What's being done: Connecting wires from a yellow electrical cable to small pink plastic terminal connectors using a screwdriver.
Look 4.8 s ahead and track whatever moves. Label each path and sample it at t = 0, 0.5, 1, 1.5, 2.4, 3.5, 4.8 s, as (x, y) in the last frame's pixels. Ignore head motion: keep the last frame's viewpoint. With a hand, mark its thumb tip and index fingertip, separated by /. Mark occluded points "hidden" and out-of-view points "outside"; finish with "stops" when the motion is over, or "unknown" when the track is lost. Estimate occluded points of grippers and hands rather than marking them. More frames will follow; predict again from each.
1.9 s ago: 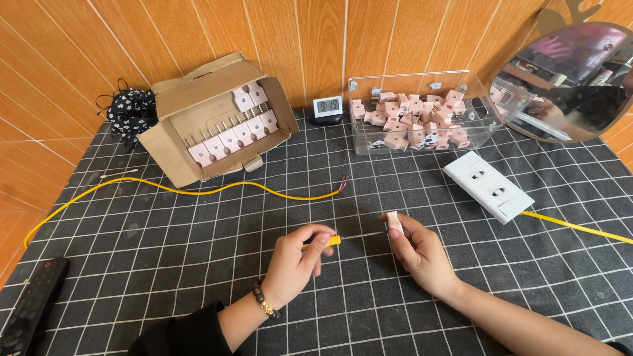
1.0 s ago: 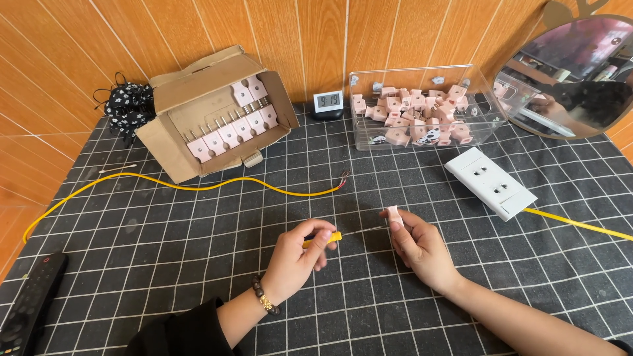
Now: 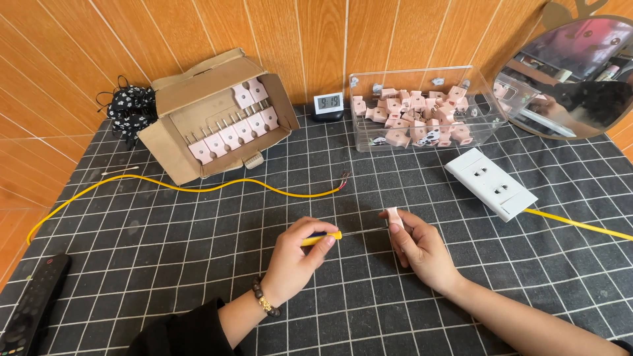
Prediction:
pink plug body: (395, 218) (395, 217) (396, 217) (395, 218) (395, 218) (394, 215) (400, 205)
right hand: (393, 224)/(378, 219) (392, 226)/(379, 217) (393, 226)/(380, 216) (392, 226)/(379, 217) (392, 227)/(381, 215) (390, 224)/(380, 212) (405, 211)/(393, 194)

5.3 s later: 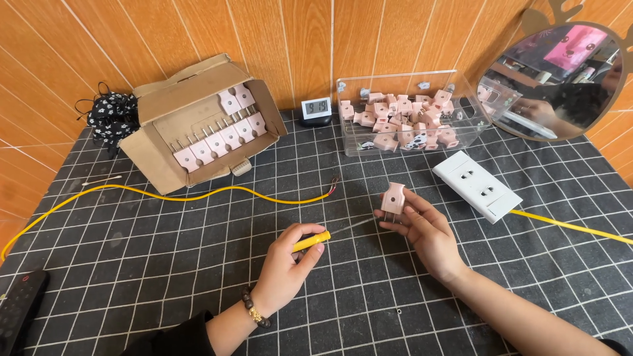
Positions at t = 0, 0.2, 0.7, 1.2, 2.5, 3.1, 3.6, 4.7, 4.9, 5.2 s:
yellow and blue screwdriver: (323, 236) (323, 236) (331, 245) (330, 243) (332, 249) (325, 232) stops
pink plug body: (394, 199) (388, 202) (384, 211) (386, 212) (393, 208) (398, 205) (398, 210) (408, 203) stops
metal plug prong: (395, 219) hidden hidden hidden hidden (394, 225) (386, 250) stops
left hand: (322, 245)/(326, 233) (319, 243)/(326, 232) (325, 250)/(334, 240) (324, 249)/(334, 238) (328, 254)/(339, 245) (320, 248)/(326, 224) stops
right hand: (409, 212)/(398, 189) (396, 216)/(391, 190) (383, 227)/(380, 205) (385, 223)/(381, 208) (390, 213)/(381, 202) (408, 196)/(390, 201) (398, 203)/(396, 208) (400, 223)/(397, 217) (399, 222)/(396, 214) (390, 223)/(386, 216)

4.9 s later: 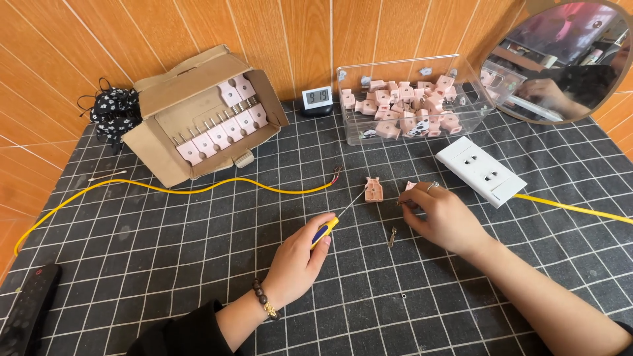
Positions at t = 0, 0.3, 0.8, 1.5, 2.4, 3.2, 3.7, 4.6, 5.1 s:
yellow and blue screwdriver: (332, 222) (333, 221) (335, 224) (336, 225) (334, 231) (332, 227) (330, 230) (326, 231) (329, 235)
metal plug prong: (401, 202) (391, 203) (390, 212) (391, 202) (392, 210) (391, 205) (392, 206) stops
left hand: (327, 239)/(333, 216) (327, 237)/(334, 214) (326, 238)/(339, 221) (328, 239)/(337, 223) (331, 240)/(337, 229) (328, 236)/(336, 223) (327, 236)/(337, 228) (316, 226)/(330, 224) (317, 226)/(332, 235)
right hand: (405, 209)/(402, 201) (395, 210)/(391, 203) (392, 209)/(382, 212) (398, 200)/(390, 197) (394, 212)/(388, 209) (399, 209)/(392, 203) (397, 210)/(391, 204) (391, 221)/(389, 214) (393, 217)/(390, 213)

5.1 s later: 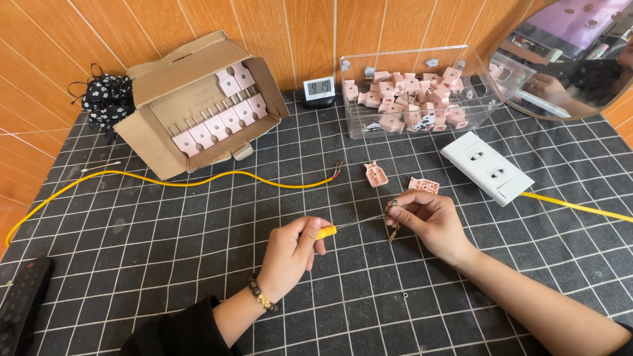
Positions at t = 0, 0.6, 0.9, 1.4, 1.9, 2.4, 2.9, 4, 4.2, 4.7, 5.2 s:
metal plug prong: (393, 235) (393, 235) (393, 235) (393, 235) (393, 235) (393, 235) (396, 200) (401, 215) (398, 213) stops
left hand: (316, 222)/(332, 231) (328, 233)/(333, 219) (331, 234)/(334, 224) (329, 232)/(333, 223) (319, 221)/(329, 225) (318, 223)/(328, 227) (316, 221)/(328, 219) (330, 237)/(339, 226) (327, 237)/(341, 225) (323, 230)/(335, 225) (314, 225)/(329, 226)
right hand: (394, 213)/(392, 209) (394, 213)/(392, 208) (393, 213)/(390, 209) (393, 213)/(390, 207) (395, 208)/(393, 203) (399, 235)/(389, 227) (406, 208)/(390, 201) (406, 214)/(396, 214) (402, 219)/(394, 215) (397, 220)/(391, 216) (393, 223)/(387, 218)

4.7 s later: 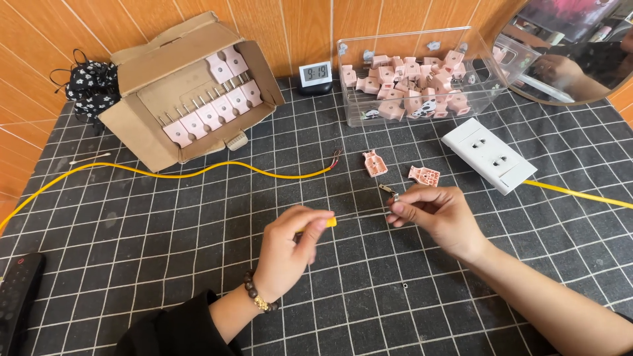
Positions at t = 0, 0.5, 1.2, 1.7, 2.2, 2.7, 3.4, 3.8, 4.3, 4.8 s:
yellow and blue screwdriver: (329, 222) (325, 229) (328, 221) (331, 224) (330, 223) (342, 236) stops
metal plug prong: (395, 202) (393, 204) (391, 199) (394, 199) (404, 179) (385, 204) (389, 202) (381, 208) (380, 217) (378, 215)
yellow electrical cable: (172, 177) (172, 177) (172, 177) (172, 177) (172, 177) (172, 177) (182, 210) (191, 220) (194, 226) (195, 227)
left hand: (320, 223)/(332, 218) (311, 217)/(326, 219) (318, 218)/(330, 215) (330, 228)/(333, 219) (330, 225)/(330, 213) (328, 225)/(324, 204) (314, 216)/(321, 206) (330, 231)/(338, 219) (340, 242)/(349, 232) (340, 241)/(349, 231)
right hand: (396, 211)/(390, 207) (392, 214)/(386, 210) (391, 207)/(386, 205) (394, 205)/(388, 204) (404, 191)/(406, 182) (387, 214)/(384, 206) (392, 199)/(386, 202) (383, 218)/(378, 208) (387, 225)/(378, 215) (384, 220)/(379, 214)

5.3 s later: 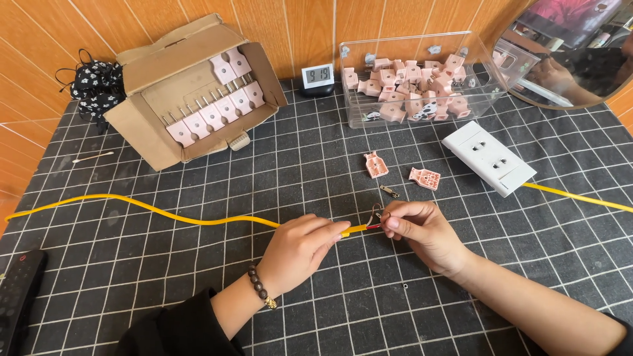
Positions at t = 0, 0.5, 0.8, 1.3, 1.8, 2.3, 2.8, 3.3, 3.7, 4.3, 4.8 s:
yellow and blue screwdriver: (344, 234) (344, 234) (344, 234) (344, 234) (305, 202) stops
metal plug prong: (379, 215) (378, 217) (378, 219) (388, 221) (385, 211) (397, 198) (390, 205) (385, 210) stops
yellow electrical cable: (198, 222) (197, 224) (198, 224) (197, 226) (174, 216) (194, 223) (200, 228) stops
left hand: (338, 235)/(348, 224) (335, 235)/(348, 225) (336, 236)/(350, 228) (341, 240)/(351, 225) (302, 211)/(306, 192) (338, 238)/(343, 228) (345, 250)/(354, 239) stops
right hand: (388, 223)/(386, 227) (388, 229)/(385, 237) (388, 223)/(389, 238) (388, 212)/(387, 206) (392, 218)/(389, 211) (398, 200)/(391, 202) (392, 212)/(386, 206) (390, 216)/(381, 209) (388, 224)/(380, 217) (393, 213)/(386, 205) (393, 216)/(385, 208)

